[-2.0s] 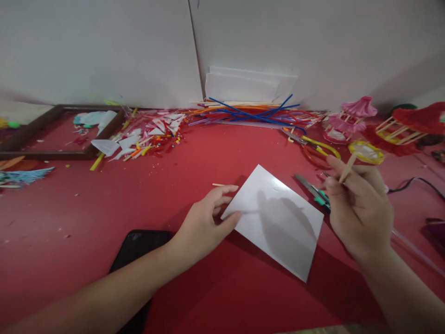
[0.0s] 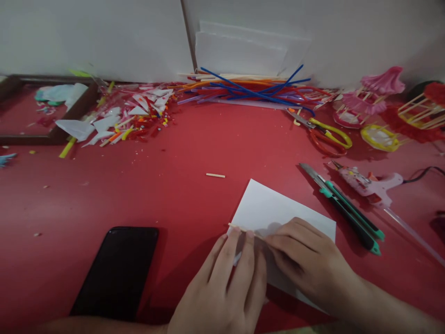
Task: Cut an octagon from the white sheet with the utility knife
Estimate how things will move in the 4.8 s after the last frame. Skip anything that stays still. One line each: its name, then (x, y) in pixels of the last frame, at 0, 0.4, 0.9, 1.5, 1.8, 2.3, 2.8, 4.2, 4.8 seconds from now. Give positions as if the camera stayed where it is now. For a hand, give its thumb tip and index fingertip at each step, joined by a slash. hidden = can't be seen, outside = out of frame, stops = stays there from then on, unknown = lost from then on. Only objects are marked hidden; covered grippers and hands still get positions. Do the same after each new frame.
green and black utility knife: (342, 208) (342, 208) (342, 208) (342, 208) (342, 208) (342, 208) (336, 198) (286, 238) (287, 240)
left hand: (250, 277)/(260, 252) (251, 279)/(261, 252) (251, 279)/(261, 251) (267, 283)/(261, 247) (267, 285)/(260, 247) (266, 284)/(260, 247) (265, 280)/(261, 243) (267, 281)/(260, 243) (268, 282)/(261, 247)
right hand: (275, 246)/(264, 252) (280, 246)/(272, 254) (285, 248)/(290, 267) (287, 251)/(292, 269) (285, 250)/(289, 266) (284, 251)/(290, 267) (343, 196)/(340, 188) (316, 259)/(264, 236) (311, 267)/(266, 238)

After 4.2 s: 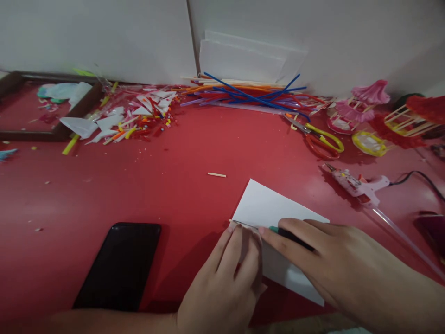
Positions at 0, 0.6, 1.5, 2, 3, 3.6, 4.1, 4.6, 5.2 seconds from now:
green and black utility knife: (284, 234) (285, 235) (291, 235) (295, 232) (285, 231) (291, 234) (299, 239) (309, 244) (325, 253)
left hand: (266, 275)/(259, 240) (267, 276)/(260, 243) (268, 278)/(261, 239) (273, 285)/(260, 238) (271, 282)/(259, 236) (273, 287)/(259, 239) (271, 284)/(257, 238) (271, 281)/(259, 238) (263, 273)/(260, 239)
right hand: (312, 254)/(263, 232) (308, 260)/(266, 234) (329, 260)/(269, 236) (333, 262)/(273, 237) (319, 258)/(261, 230) (332, 264)/(269, 236) (344, 276)/(276, 240) (357, 279)/(288, 243) (376, 290)/(299, 255)

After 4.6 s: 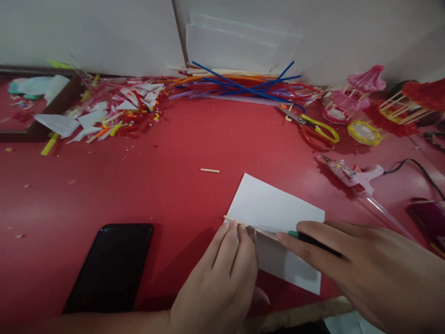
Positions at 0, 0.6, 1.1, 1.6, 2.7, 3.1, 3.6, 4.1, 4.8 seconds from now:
white square sheet: (275, 232) (275, 232) (275, 232) (275, 232) (271, 231) (266, 188) (251, 178) (250, 182) (240, 248)
long wooden stick: (259, 231) (259, 232) (260, 231) (260, 232) (207, 175) hidden hidden hidden (210, 180)
green and black utility knife: (303, 238) (320, 245) (334, 251) hidden (318, 173) stops
left hand: (266, 274)/(254, 233) (259, 268)/(255, 234) (273, 282)/(254, 233) (265, 268)/(253, 232) (223, 205)/(210, 193) (237, 199)/(226, 174) (222, 184)/(225, 173) (225, 185)/(229, 179) (221, 211)/(240, 188)
right hand: (350, 268)/(282, 237) (368, 277)/(294, 248) (383, 277)/(309, 254) unknown

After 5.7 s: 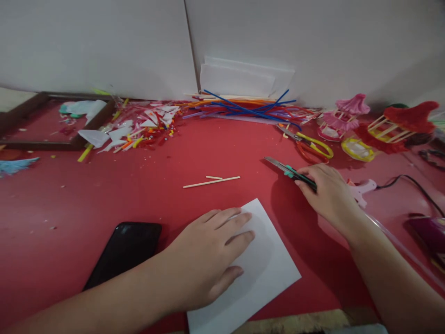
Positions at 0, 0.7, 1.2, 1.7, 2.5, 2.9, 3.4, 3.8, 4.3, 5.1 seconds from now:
white square sheet: (240, 267) (229, 261) (227, 251) stops
short wooden stick: (214, 177) (221, 170) (262, 215) (257, 214) (256, 216) (257, 216) (258, 219) (259, 221) (255, 219) (255, 220)
left hand: (241, 267)/(254, 238) (216, 169)/(219, 175) (252, 212)/(253, 217) (261, 257)/(257, 245) (270, 278)/(263, 237) (268, 282)/(263, 234) (269, 276)/(263, 235) (270, 275)/(264, 236) (268, 271)/(263, 234) (265, 267)/(260, 236)
right hand: (299, 180)/(297, 176) (261, 253)/(252, 212) (270, 217)/(267, 220) (272, 208)/(270, 211) (260, 216)/(263, 220) (267, 209)/(266, 212) (278, 221)/(277, 223) (275, 226)/(278, 225) (276, 237)/(271, 236) (270, 226)/(264, 226)

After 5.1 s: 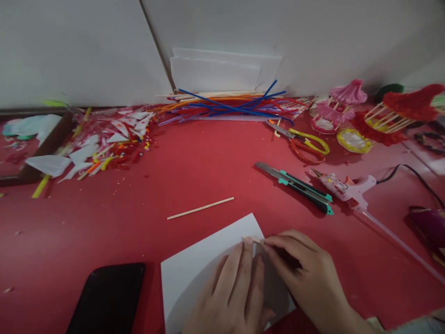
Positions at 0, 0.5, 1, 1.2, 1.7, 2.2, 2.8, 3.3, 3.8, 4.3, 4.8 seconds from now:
right hand: (270, 246)/(264, 246) (271, 246)/(262, 247) (272, 245)/(266, 247) (273, 245)/(269, 247) (273, 251)/(268, 251) (274, 259)/(264, 254) stops

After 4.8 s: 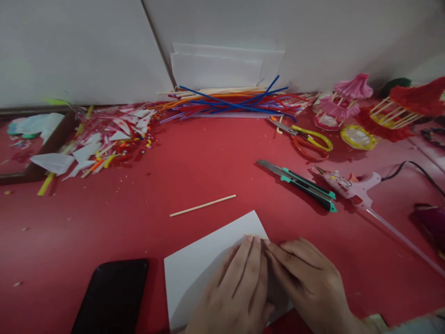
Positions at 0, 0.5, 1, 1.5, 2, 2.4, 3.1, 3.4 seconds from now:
green and black utility knife: (300, 184) (300, 184) (300, 184) (297, 187) (297, 234) stops
left hand: (270, 294)/(266, 254) (270, 296)/(267, 256) (275, 297)/(266, 255) (278, 299)/(265, 254) (279, 300)/(263, 261) (278, 300)/(262, 261) (276, 302)/(262, 265) (272, 299)/(265, 260)
right hand: (275, 254)/(263, 247) (275, 254)/(264, 249) (306, 223)/(301, 205) (297, 189)/(291, 178) (317, 248)/(270, 233) (313, 250)/(268, 234) (314, 254)/(267, 239) (319, 255)/(266, 239)

